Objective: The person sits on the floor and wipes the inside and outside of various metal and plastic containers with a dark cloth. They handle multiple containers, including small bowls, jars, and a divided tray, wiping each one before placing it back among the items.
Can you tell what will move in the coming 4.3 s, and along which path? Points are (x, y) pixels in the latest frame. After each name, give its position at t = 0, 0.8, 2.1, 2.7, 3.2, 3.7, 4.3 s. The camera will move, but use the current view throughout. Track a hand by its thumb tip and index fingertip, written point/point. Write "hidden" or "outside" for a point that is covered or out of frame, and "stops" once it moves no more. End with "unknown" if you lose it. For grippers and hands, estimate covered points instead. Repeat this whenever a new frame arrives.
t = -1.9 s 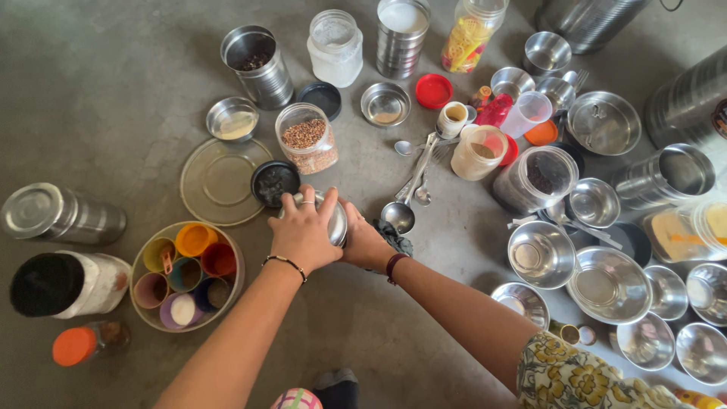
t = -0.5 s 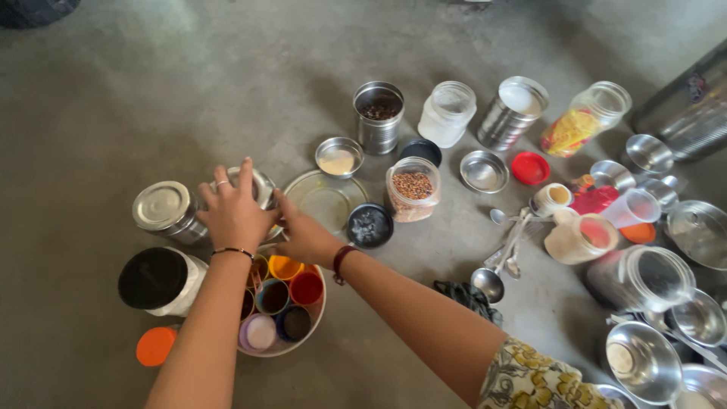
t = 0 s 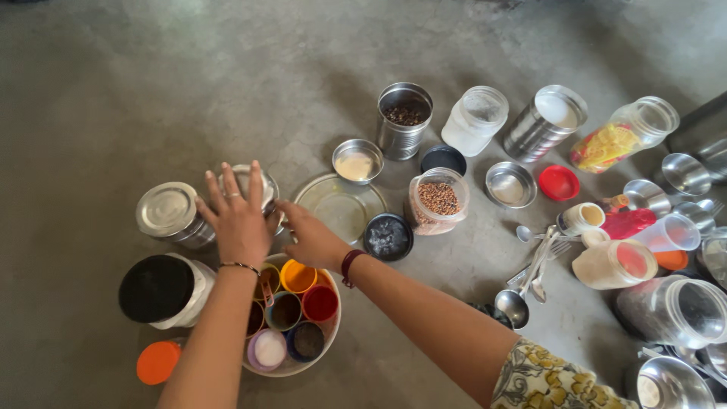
steel canister with colourful sticker: (248, 195) (219, 169) stops
black jar lid: (387, 236) (387, 236) (382, 228) (430, 262) (479, 265) (508, 269) (505, 297)
dark cloth: (486, 311) (486, 311) (451, 318) (457, 289) (487, 278) (510, 259) (523, 241)
left hand: (280, 213)/(254, 165) (262, 206)/(253, 164) (405, 263)/(404, 252) (432, 273)/(434, 269) (464, 256)/(471, 252) (482, 264)/(490, 267) (481, 282)/(484, 282)
right hand: (288, 249)/(275, 201) (301, 250)/(282, 213) (469, 354)/(445, 303) (464, 288)/(477, 256) (495, 289)/(518, 259) (533, 256)/(546, 243) (538, 235)/(557, 220)

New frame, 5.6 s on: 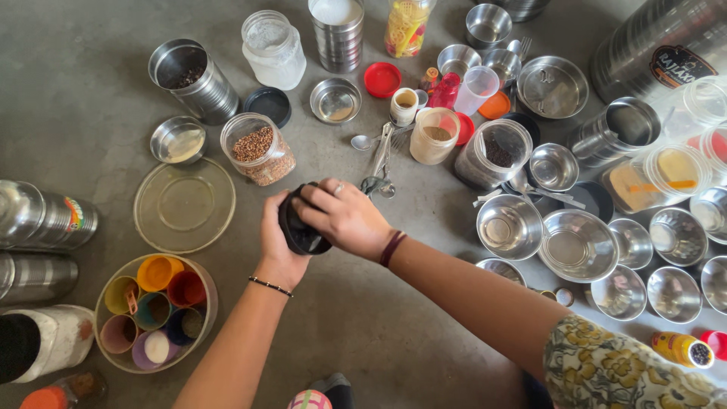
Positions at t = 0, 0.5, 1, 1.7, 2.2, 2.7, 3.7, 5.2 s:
black jar lid: (302, 222) (284, 205) (276, 208) (281, 207) (265, 205) (267, 203) (274, 222) (268, 218)
dark cloth: (309, 216) (313, 216) (301, 208) (298, 232) (319, 210) (340, 209) (283, 219) (281, 195)
left hand: (280, 191)/(305, 189) (261, 176)/(291, 163) (251, 173)/(289, 173) (262, 179)/(288, 174) (237, 185)/(263, 167) (234, 179)/(271, 168) (254, 188)/(279, 192) (244, 183)/(273, 188)
right hand: (315, 222)/(295, 202) (309, 194)/(321, 187) (314, 232)/(294, 235) (297, 220)/(299, 201) (321, 181)/(306, 188) (338, 190)/(338, 181) (283, 233)/(276, 204) (305, 215)/(280, 206)

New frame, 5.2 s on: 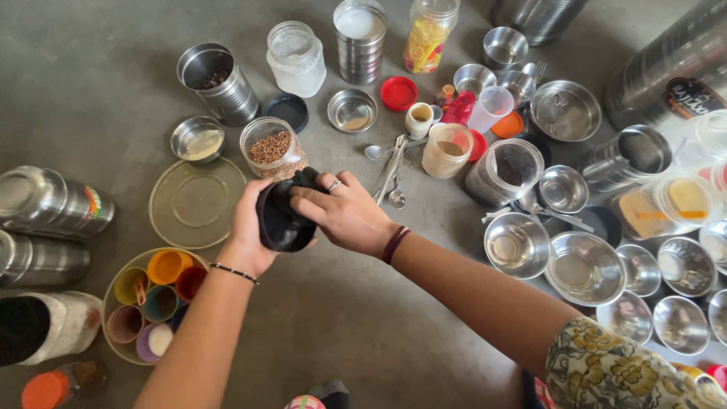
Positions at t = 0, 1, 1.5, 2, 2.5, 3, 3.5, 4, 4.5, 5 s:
black jar lid: (284, 216) (279, 218) (291, 210) (268, 135) (270, 142) (302, 195) (304, 196) stops
dark cloth: (300, 193) (360, 232) (407, 213) stops
clear jar of brown grains: (273, 149) (273, 149) (273, 149) (273, 149) (280, 157) (313, 196) (311, 197) (318, 204) stops
left hand: (263, 181)/(290, 187) (254, 183)/(288, 194) (311, 210)/(284, 192) (300, 150)/(258, 105) (292, 159)/(273, 117) (325, 212)/(313, 167) (331, 210)/(317, 168) (323, 240)/(340, 192) (318, 229)/(313, 173) (327, 211)/(303, 164)
right hand: (320, 215)/(298, 205) (362, 220)/(353, 214) (341, 215)/(336, 188) (315, 202)/(309, 173) (316, 206)/(309, 177) (321, 239)/(316, 174) (323, 238)/(310, 174) (327, 242)/(315, 180) stops

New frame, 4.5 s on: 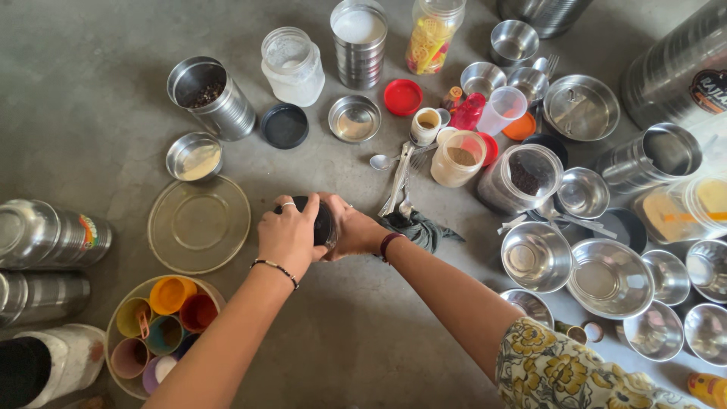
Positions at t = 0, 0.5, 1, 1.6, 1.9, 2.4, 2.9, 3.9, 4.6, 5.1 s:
black jar lid: (307, 220) (309, 222) (309, 217) (306, 220) (306, 219) (307, 223) (306, 221) (305, 224) (249, 250) outside
clear jar of brown grains: (318, 231) (320, 231) (319, 228) (317, 232) (318, 230) (319, 234) (319, 231) (317, 233) (260, 258) outside
left hand: (321, 252)/(313, 192) (330, 233)/(302, 184) (328, 257)/(341, 200) (303, 269)/(338, 207) (321, 250)/(310, 193) (305, 249)/(339, 203) (317, 253)/(307, 196) (319, 257)/(320, 200) (290, 270)/(219, 223) (118, 384)/(28, 381)
right hand: (326, 264)/(315, 196) (328, 264)/(315, 197) (323, 260)/(308, 195) (323, 262)/(316, 194) (325, 262)/(316, 197) (325, 265)/(313, 199) (322, 263)/(318, 198) (328, 263)/(321, 201) (291, 278)/(284, 210) (136, 404)/(101, 309)

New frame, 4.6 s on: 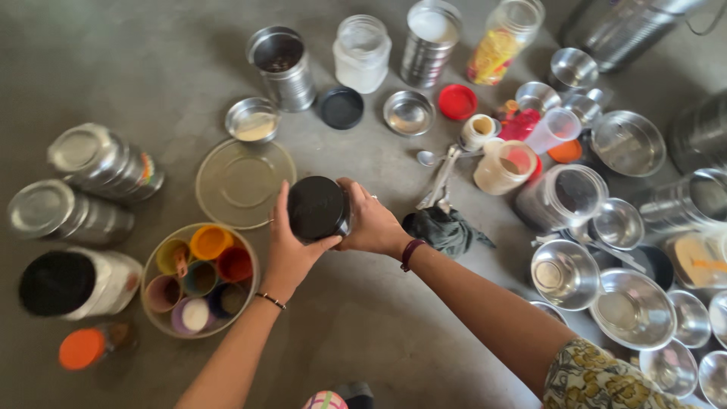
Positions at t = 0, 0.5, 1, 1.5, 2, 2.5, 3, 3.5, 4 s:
black jar lid: (317, 208) (110, 303) outside outside outside outside outside outside hidden
clear jar of brown grains: (325, 217) (131, 309) outside outside (11, 291) outside outside outside hidden
round spice box with coloured cups: (200, 278) (200, 278) (200, 278) (200, 278) (200, 278) (200, 278) (200, 278) (183, 289) (194, 281)
left hand: (336, 239)/(283, 182) (178, 304)/(105, 282) outside outside (56, 277)/outside (124, 260)/(102, 248) (249, 234)/(246, 226) (253, 237)/(248, 221) (264, 238)/(265, 228)
right hand: (336, 247)/(339, 183) (185, 328)/(172, 235) (49, 379)/(9, 313) (46, 324)/(14, 294) (77, 305)/(49, 289) (153, 288)/(129, 265) (267, 254)/(250, 227) (306, 258)/(289, 238) (298, 254)/(282, 235)

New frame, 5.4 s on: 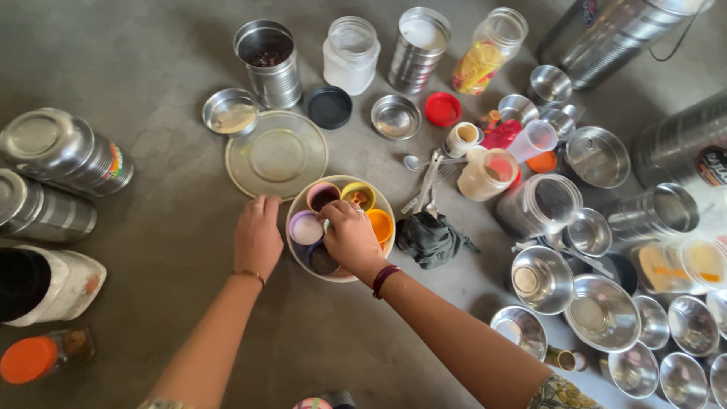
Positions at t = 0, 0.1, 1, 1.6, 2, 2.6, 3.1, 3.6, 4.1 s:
dark cloth: (431, 239) (431, 239) (431, 239) (431, 239) (424, 236) (374, 232) (385, 234) (459, 174) (407, 170)
large translucent round lid: (276, 155) (276, 155) (282, 150) (344, 223) (338, 215) (387, 213) (407, 212) (390, 219) (379, 146)
left hand: (275, 219)/(281, 202) (265, 211)/(271, 193) (271, 182)/(264, 169) (303, 205)/(293, 197) (288, 201)/(288, 193) (351, 181)/(363, 197) (358, 169)/(373, 184) (346, 171)/(362, 193) (323, 147)/(331, 148)
right hand: (334, 230)/(320, 219) (327, 230)/(315, 221) (336, 205)/(339, 187) (390, 213)/(399, 200) (409, 250)/(426, 221) (355, 260)/(359, 210) (364, 257)/(380, 208) (454, 164)/(463, 154) (387, 201)/(402, 142)

